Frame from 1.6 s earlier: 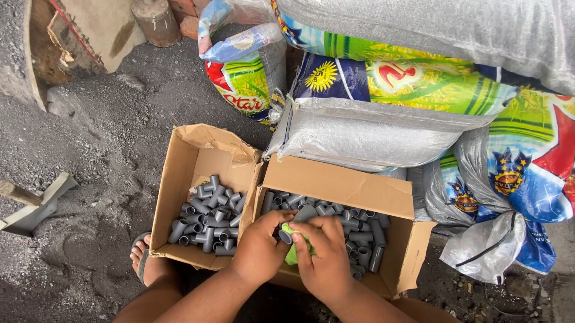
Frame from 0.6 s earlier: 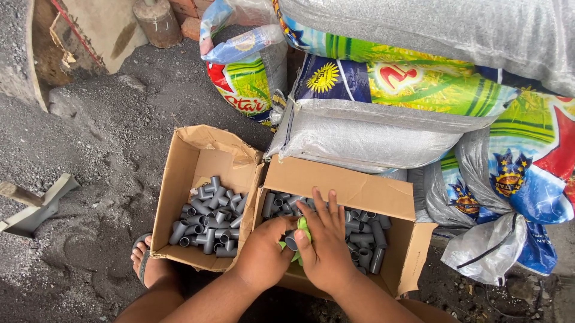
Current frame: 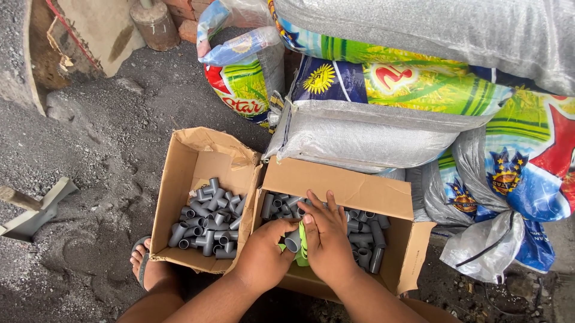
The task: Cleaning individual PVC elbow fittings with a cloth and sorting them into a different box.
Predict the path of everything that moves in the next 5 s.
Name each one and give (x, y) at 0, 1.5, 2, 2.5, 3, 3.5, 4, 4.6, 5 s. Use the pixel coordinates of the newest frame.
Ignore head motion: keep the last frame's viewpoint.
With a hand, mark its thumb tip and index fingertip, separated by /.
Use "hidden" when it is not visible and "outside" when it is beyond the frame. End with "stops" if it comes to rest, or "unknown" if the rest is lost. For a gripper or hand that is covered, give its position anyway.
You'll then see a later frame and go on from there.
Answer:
gray PVC tee fitting: (294, 240) (281, 232) (285, 235) (285, 236) (288, 237) (297, 233) stops
left hand: (290, 247)/(301, 225) (279, 240)/(288, 219) (283, 243)/(285, 225) (290, 241)/(284, 227) (288, 244)/(287, 227) (293, 247)/(291, 231) (291, 245)/(301, 227) (281, 243)/(296, 241) (282, 245)/(291, 246)
right hand: (308, 218)/(297, 205) (302, 218)/(305, 211) (294, 235)/(293, 221) (294, 235)/(291, 219) (301, 232)/(303, 217) (316, 230)/(319, 213) (306, 237)/(303, 220) (312, 229)/(307, 220) (315, 225)/(311, 215)

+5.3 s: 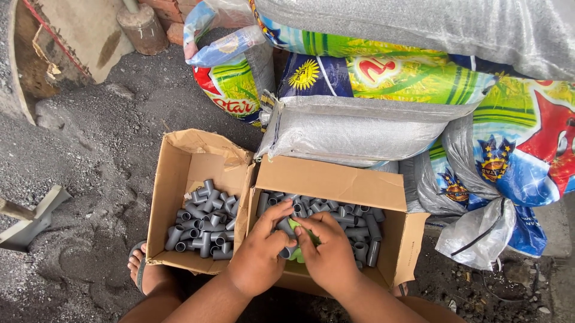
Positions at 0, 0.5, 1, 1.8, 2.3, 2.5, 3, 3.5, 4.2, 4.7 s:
gray PVC tee fitting: (287, 236) (293, 249) (289, 241) (289, 235) (284, 246) (279, 239) (276, 232) (274, 236) (290, 245) (288, 237)
light green cloth: (299, 240) (305, 245) (303, 246) (302, 246) (296, 249) (295, 249) (301, 238) (301, 239) (300, 254) (278, 252)
left hand: (278, 246)/(287, 250) (284, 257)/(293, 259) (277, 253)/(284, 241) (293, 243)/(295, 219) (286, 224)/(293, 216) (278, 215)/(284, 223) (269, 210)/(280, 219) (269, 213)/(280, 218) (284, 218)/(292, 227) (283, 217)/(281, 228)
right hand: (300, 231)/(294, 217) (298, 229)/(292, 225) (302, 226)/(297, 221) (306, 225)/(300, 218) (297, 233)/(294, 221) (282, 248)/(278, 240) (272, 259)/(267, 253) (272, 256)/(270, 247) (302, 230)/(293, 220) (282, 241)/(285, 236)

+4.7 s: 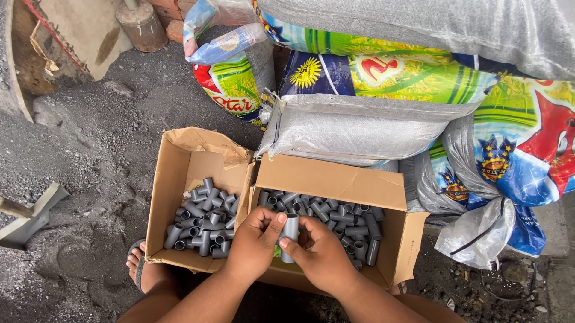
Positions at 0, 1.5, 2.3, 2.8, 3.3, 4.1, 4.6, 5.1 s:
gray PVC tee fitting: (288, 237) (304, 252) (300, 278) (326, 252) (308, 238) (300, 228) (305, 228) (295, 219)
light green cloth: (279, 251) (295, 266) (292, 275) (308, 269) (295, 255) (289, 234) (291, 232) (283, 225)
left hand: (283, 216)/(282, 227) (290, 257)/(286, 247) (282, 268)/(279, 257) (309, 248)/(305, 238) (293, 235)/(291, 224) (282, 224)/(282, 214) (281, 220)/(284, 211) (273, 215)/(275, 209)
right hand: (283, 241)/(285, 236) (305, 264)/(307, 242) (295, 300)/(305, 271) (325, 266)/(334, 245) (304, 252)/(314, 233) (300, 245)/(307, 228) (302, 245)/(312, 226) (291, 236)/(299, 218)

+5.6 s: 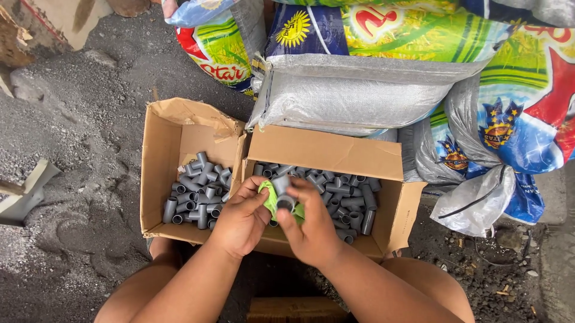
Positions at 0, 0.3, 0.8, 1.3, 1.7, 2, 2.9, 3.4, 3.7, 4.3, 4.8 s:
gray PVC tee fitting: (284, 194) (302, 184) (301, 189) (292, 196) (274, 191) (277, 203) (284, 199) (289, 201) (288, 204) (267, 191) (276, 197)
light green cloth: (272, 197) (294, 212) (299, 222) (298, 233) (295, 226) (293, 222) (293, 218) (301, 218) (298, 214) (289, 203) (294, 206)
left hand: (266, 190)/(268, 185) (289, 209)/(288, 199) (297, 219)/(303, 212) (296, 209)/(289, 196) (280, 190)/(269, 187) (281, 191)/(275, 193) (296, 203)/(292, 199) (297, 216)/(299, 195) (298, 229)/(301, 194) (276, 199)/(276, 181) (273, 197)/(282, 175)
right hand: (281, 212)/(289, 190) (314, 184)/(301, 177) (313, 176)/(288, 184) (304, 182)/(290, 200) (302, 182)/(298, 194) (291, 187)/(301, 200) (294, 193)/(304, 186) (299, 191)/(309, 183) (297, 191)/(308, 183) (287, 206)/(287, 189) (290, 203)/(287, 188)

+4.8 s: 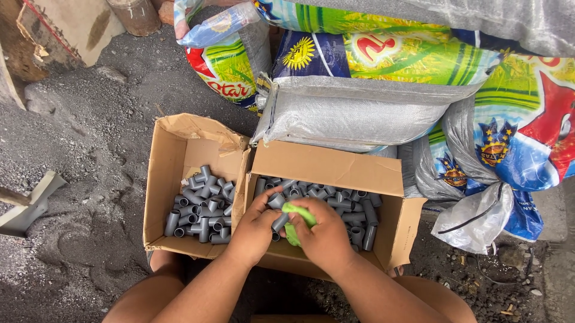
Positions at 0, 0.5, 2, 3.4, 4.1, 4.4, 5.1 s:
light green cloth: (297, 221) (289, 228) (296, 226) (290, 232) stops
right hand: (293, 218)/(291, 203) (282, 229)/(282, 222) (296, 211)/(296, 207) (284, 229)/(282, 229) (293, 214)/(293, 212) (295, 209)/(295, 204) (291, 222)/(289, 208)

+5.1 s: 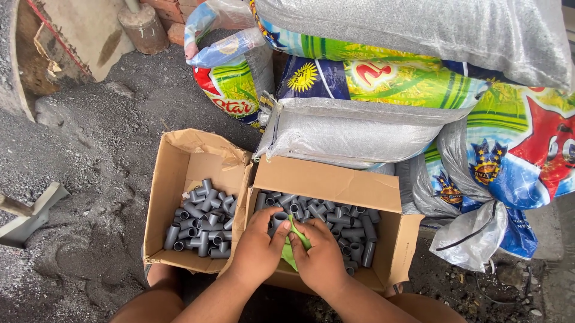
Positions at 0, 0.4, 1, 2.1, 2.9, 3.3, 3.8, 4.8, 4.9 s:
gray PVC tee fitting: (279, 223) (279, 223) (288, 221) (290, 216) (292, 216) (239, 217) hidden hidden hidden
light green cloth: (294, 244) (294, 244) (289, 252) (293, 249) (301, 238) (313, 231) (404, 229) (391, 230) (387, 229)
left hand: (285, 223)/(280, 210) (286, 223)/(282, 215) (274, 216)/(283, 208) (281, 213)/(282, 229) (288, 224)/(281, 211) (244, 223)/(239, 218) (253, 231)/(244, 222) (281, 230)/(279, 222) (274, 236)/(276, 223)
right hand: (293, 236)/(291, 222) (293, 236)/(294, 229) (283, 251)/(282, 246) (297, 231)/(298, 232) (308, 217)/(310, 214) (339, 204)/(343, 205) (463, 213)/(481, 218) (415, 215)/(421, 215) (409, 214)/(415, 213)

